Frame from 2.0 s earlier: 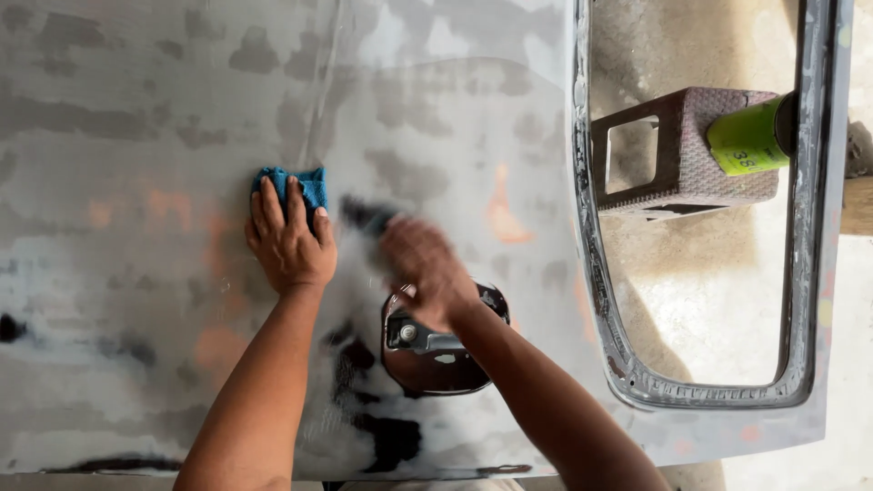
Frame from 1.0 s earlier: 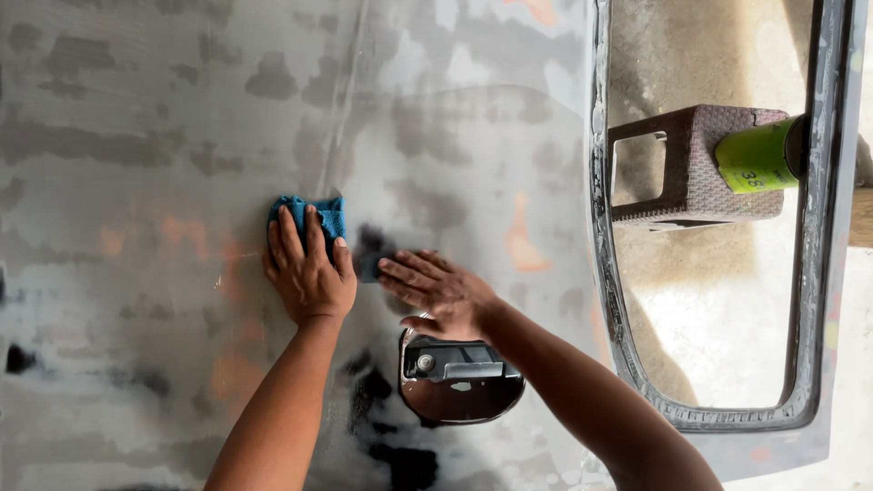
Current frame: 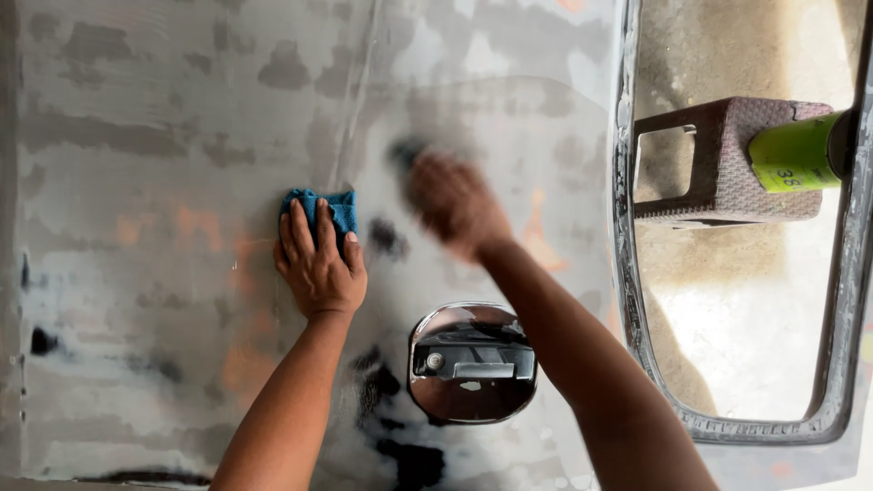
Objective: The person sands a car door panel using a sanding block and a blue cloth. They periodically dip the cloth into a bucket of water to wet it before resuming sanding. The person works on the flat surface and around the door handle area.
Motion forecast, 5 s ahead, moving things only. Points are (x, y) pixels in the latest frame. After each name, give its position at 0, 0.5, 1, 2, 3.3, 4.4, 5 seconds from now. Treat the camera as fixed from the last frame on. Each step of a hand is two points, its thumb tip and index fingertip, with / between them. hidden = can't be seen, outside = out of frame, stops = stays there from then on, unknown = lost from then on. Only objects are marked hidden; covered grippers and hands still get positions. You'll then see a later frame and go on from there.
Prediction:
blue cloth: (321, 213) (319, 212) (318, 213) (318, 211) (588, 257) (397, 446) (659, 476)
small dark sanding block: (412, 158) (534, 123) (591, 149) (587, 251) (593, 303) (538, 452) (727, 452)
left hand: (350, 237)/(320, 203) (350, 236)/(319, 201) (349, 235)/(319, 202) (354, 231)/(323, 197) (589, 293)/(602, 257) (422, 467)/(408, 436) outside/(670, 470)
right hand: (423, 213)/(418, 170) (500, 173)/(532, 133) (537, 189)/(577, 160) (554, 303)/(590, 264) (552, 351)/(589, 309) outside/(540, 451) (690, 479)/(725, 451)

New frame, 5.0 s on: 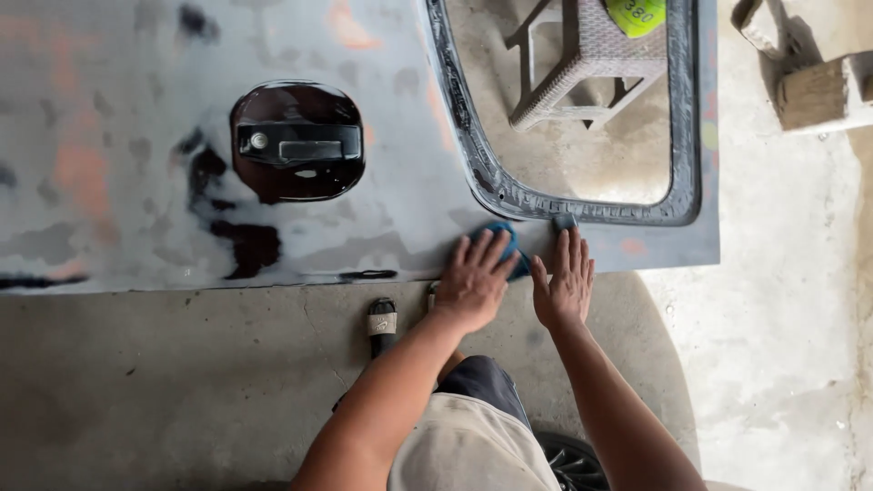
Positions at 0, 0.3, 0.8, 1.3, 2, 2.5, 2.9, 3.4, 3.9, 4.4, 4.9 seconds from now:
blue cloth: (496, 250) (329, 240) (214, 208) (168, 168) stops
small dark sanding block: (565, 226) (564, 224) (431, 232) (292, 241) (347, 216) (362, 225) (300, 268) (328, 267) (419, 213) (463, 178) (442, 163)
left hand: (498, 276)/(505, 241) (342, 269)/(335, 231) (242, 228)/(214, 193) (203, 189)/(167, 155) stops
right hand: (534, 258)/(567, 231) (524, 258)/(564, 229) (310, 305)/(310, 251) (289, 296)/(292, 242) (358, 264)/(350, 218) (365, 275)/(370, 231) (312, 313)/(322, 265) (315, 320)/(333, 270) (393, 258)/(425, 219) (421, 210)/(462, 181) (400, 205)/(436, 170)

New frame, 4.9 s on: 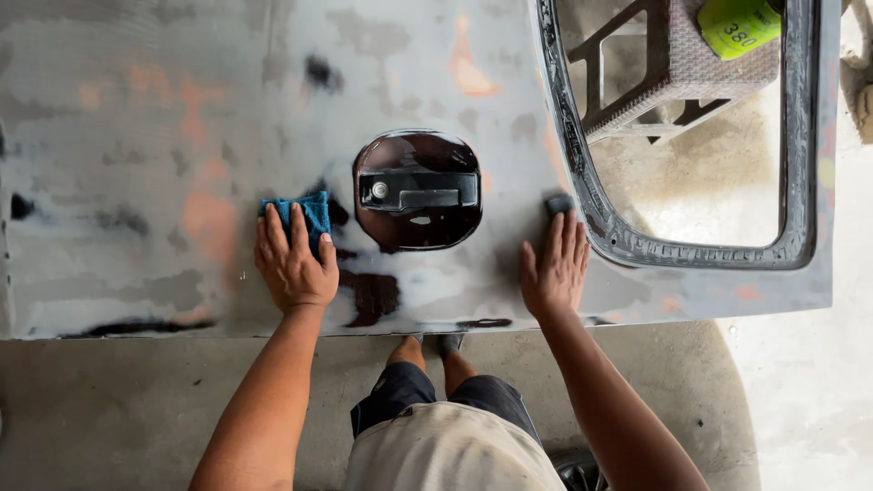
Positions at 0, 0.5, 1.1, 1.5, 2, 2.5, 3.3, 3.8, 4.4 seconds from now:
blue cloth: (296, 217) (347, 235) (345, 234) (346, 235) (348, 234) (347, 234) (367, 276) (368, 279) (360, 281)
small dark sanding block: (559, 209) (548, 203) (543, 198) (498, 218) (497, 245) (474, 270) (575, 250) (603, 253) (616, 275)
left hand: (326, 236)/(294, 204) (372, 260)/(350, 223) (369, 258)/(347, 220) (371, 259)/(348, 222) (373, 259)/(350, 222) (372, 259)/(350, 222) (386, 304)/(374, 264) (383, 311)/(374, 269) (370, 316)/(371, 276)
right hand: (513, 250)/(551, 215) (515, 242)/(553, 208) (507, 240)/(542, 205) (490, 267)/(505, 224) (490, 293)/(498, 252) (477, 320)/(482, 273) (538, 300)/(582, 256) (551, 283)/(599, 251) (554, 286)/(602, 272)

